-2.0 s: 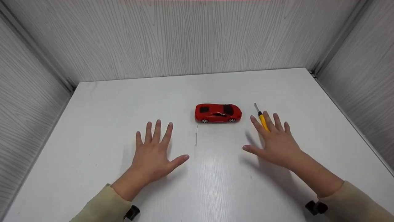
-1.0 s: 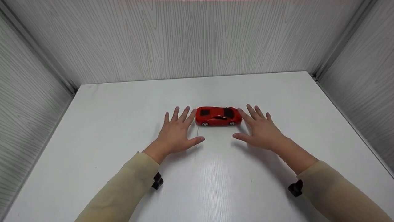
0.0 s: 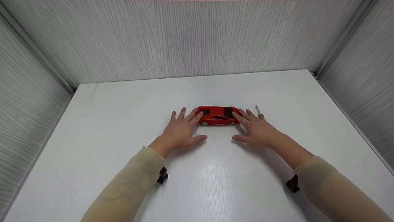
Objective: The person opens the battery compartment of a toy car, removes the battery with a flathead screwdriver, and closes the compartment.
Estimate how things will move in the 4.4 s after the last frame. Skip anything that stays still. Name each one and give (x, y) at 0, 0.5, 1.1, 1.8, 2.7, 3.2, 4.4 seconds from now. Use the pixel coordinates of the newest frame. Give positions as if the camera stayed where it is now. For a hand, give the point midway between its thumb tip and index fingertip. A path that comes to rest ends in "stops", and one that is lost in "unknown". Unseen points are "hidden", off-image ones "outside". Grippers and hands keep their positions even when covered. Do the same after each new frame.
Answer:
red toy car: (219, 116) (215, 117) (214, 123) (211, 131) (209, 137) (209, 141) (209, 140)
right hand: (231, 123) (227, 125) (228, 131) (225, 140) unknown

